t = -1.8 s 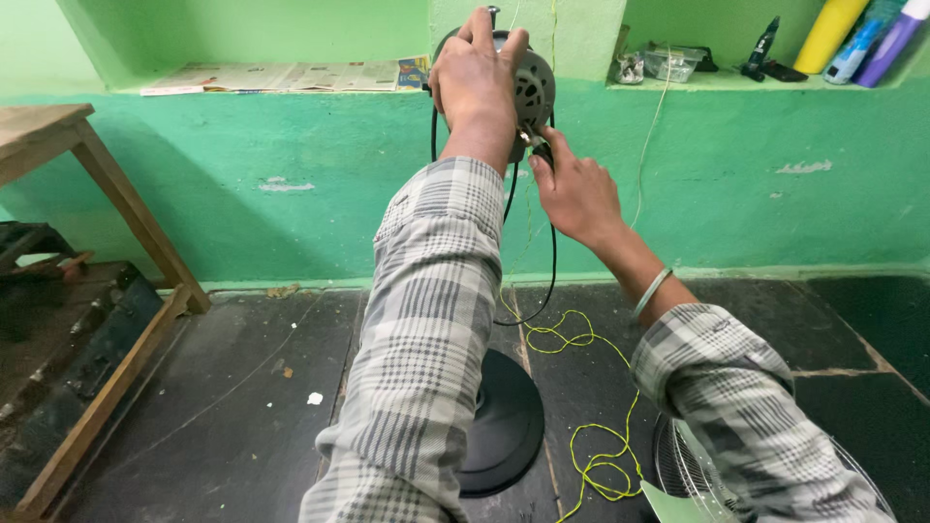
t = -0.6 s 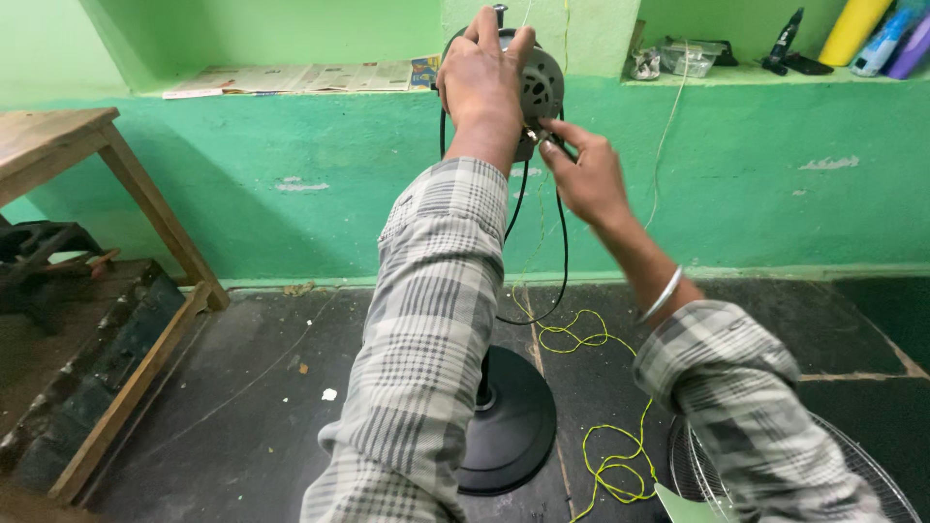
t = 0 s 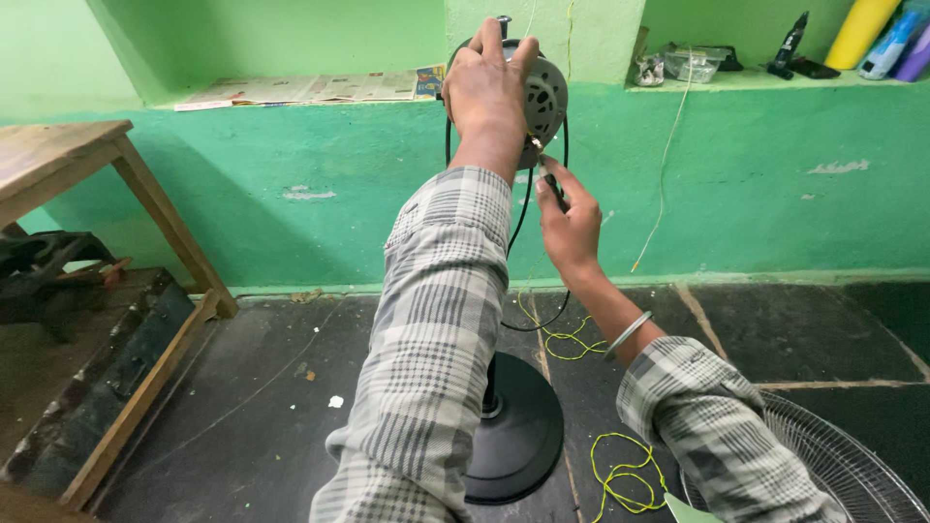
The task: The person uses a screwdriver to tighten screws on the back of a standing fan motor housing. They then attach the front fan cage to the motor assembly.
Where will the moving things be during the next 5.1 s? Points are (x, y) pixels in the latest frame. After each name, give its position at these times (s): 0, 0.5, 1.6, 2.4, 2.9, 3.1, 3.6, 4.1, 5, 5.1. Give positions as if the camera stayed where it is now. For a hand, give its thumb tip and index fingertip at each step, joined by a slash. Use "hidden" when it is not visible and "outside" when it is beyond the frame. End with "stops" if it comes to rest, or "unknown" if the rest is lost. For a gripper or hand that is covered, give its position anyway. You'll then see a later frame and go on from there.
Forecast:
black-handled screwdriver: (554, 186) (557, 170) (547, 167) (558, 164) (549, 181) (553, 173) (553, 169) (545, 167) (545, 167) (554, 165)
right hand: (539, 180)/(545, 151) (540, 165)/(546, 136) (536, 167)/(546, 147) (543, 160)/(549, 149) (536, 162)/(546, 155) (539, 165)/(544, 152) (538, 151)/(548, 144) stops

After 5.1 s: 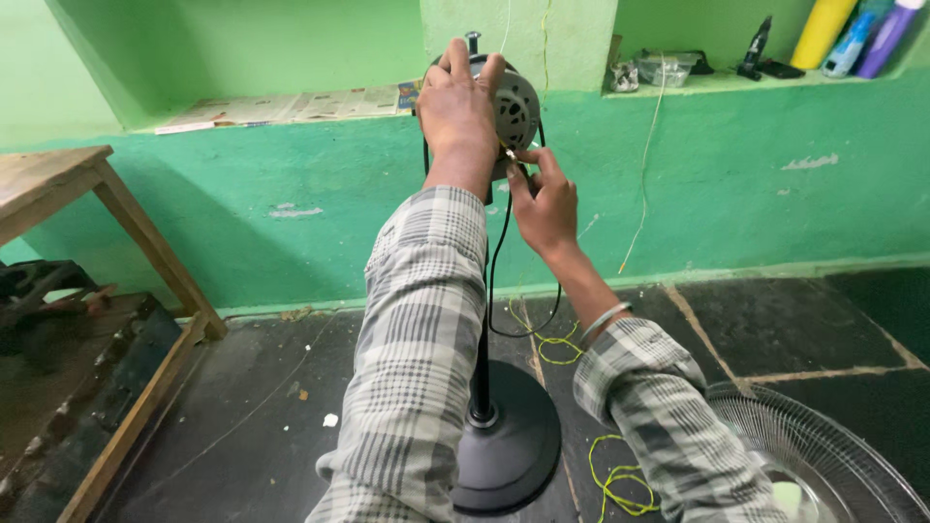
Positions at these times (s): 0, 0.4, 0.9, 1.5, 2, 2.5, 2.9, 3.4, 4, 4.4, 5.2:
black-handled screwdriver: (527, 179) (520, 178) (536, 188) (523, 198) (523, 183) (521, 164) (515, 179) (520, 173) (523, 173) (522, 169) (515, 171)
right hand: (511, 169)/(518, 162) (513, 165)/(516, 166) (525, 175)/(536, 167) (508, 188)/(521, 175) (508, 175)/(520, 162) (507, 165)/(512, 150) (498, 172)/(512, 155) (502, 172)/(517, 159) (505, 171)/(517, 159) (506, 169)/(514, 166) (507, 169)/(521, 175)

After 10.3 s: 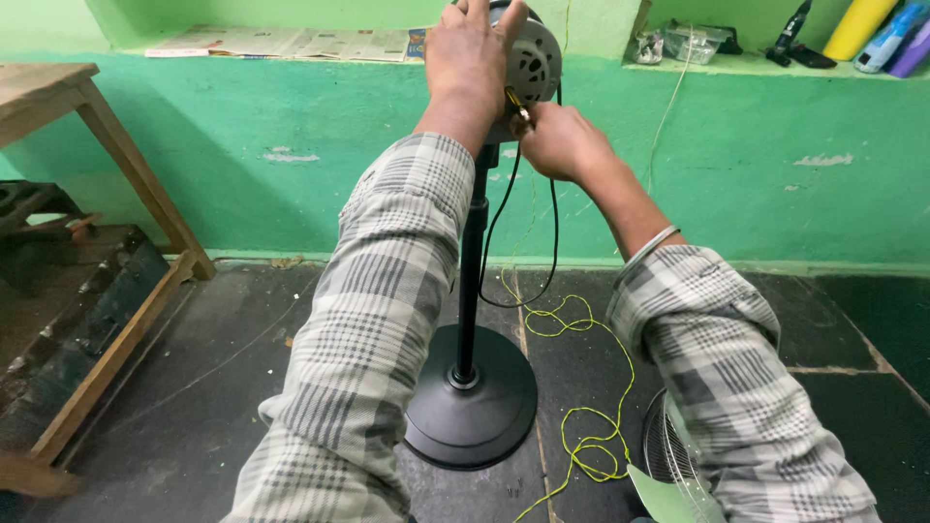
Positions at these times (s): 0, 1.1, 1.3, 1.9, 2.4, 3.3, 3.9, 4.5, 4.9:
black-handled screwdriver: (525, 126) (530, 126) (539, 147) (515, 144) (516, 128) stops
left hand: (476, 85)/(515, 2) (481, 88)/(513, 9) (481, 89)/(515, 8) (481, 94)/(513, 6) (480, 83)/(514, 13) (479, 70)/(518, 9) (482, 78)/(513, 13) (494, 105)/outside (473, 106)/outside
right hand: (516, 121)/(523, 124) (519, 120)/(525, 124) (522, 140)/(529, 135) (506, 138)/(519, 132) (502, 120)/(499, 139) (497, 122)/(503, 120) (501, 128)/(501, 136) (502, 133)/(512, 124) (504, 132)/(513, 120)

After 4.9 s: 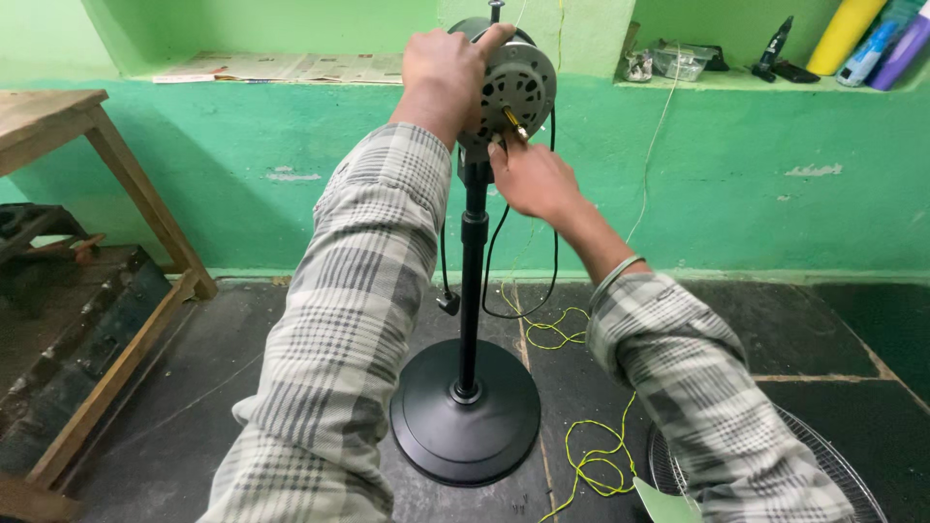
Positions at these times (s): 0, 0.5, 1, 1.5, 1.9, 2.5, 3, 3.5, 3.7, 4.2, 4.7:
black-handled screwdriver: (501, 145) (499, 147) (495, 143) (499, 173) (469, 184) (469, 173) (469, 160) (468, 158) (470, 156) stops
left hand: (462, 124)/(504, 21) (457, 125)/(506, 14) (452, 113)/(490, 20) (476, 152)/(419, 109) (469, 179)/(476, 196) (475, 165)/(469, 188) (472, 150)/(484, 175) (481, 147)/(478, 159) (480, 146)/(485, 170) (484, 152)/(471, 160) (486, 157)/(464, 167)
right hand: (493, 148)/(502, 136) (494, 152)/(508, 138) (488, 147)/(505, 126) (504, 183)/(506, 176) (469, 195)/(470, 175) (504, 119)/(503, 114) (497, 135)/(505, 123) (496, 138)/(514, 137) (491, 145)/(517, 136) (510, 164)/(519, 141) (512, 166)/(524, 135)

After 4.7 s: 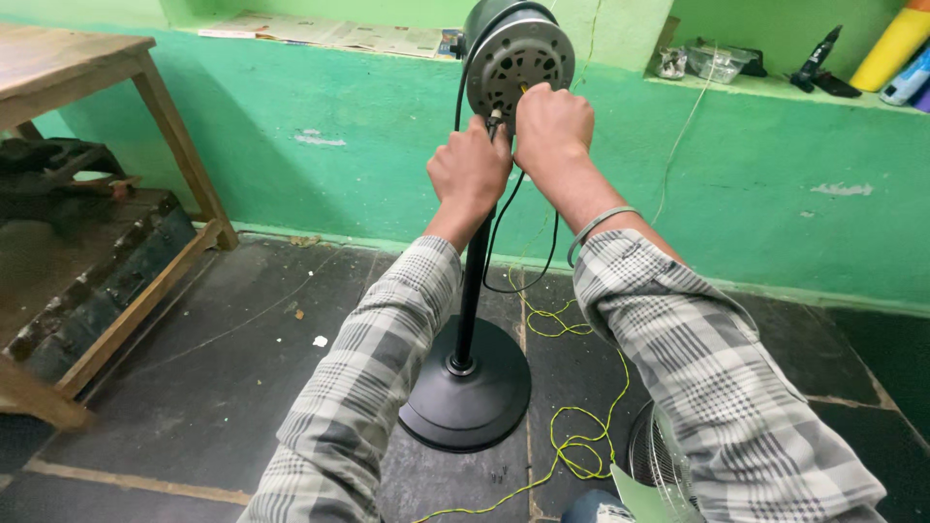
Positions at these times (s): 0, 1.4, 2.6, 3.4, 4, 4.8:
left hand: (503, 128)/(482, 138) (504, 128)/(487, 116) stops

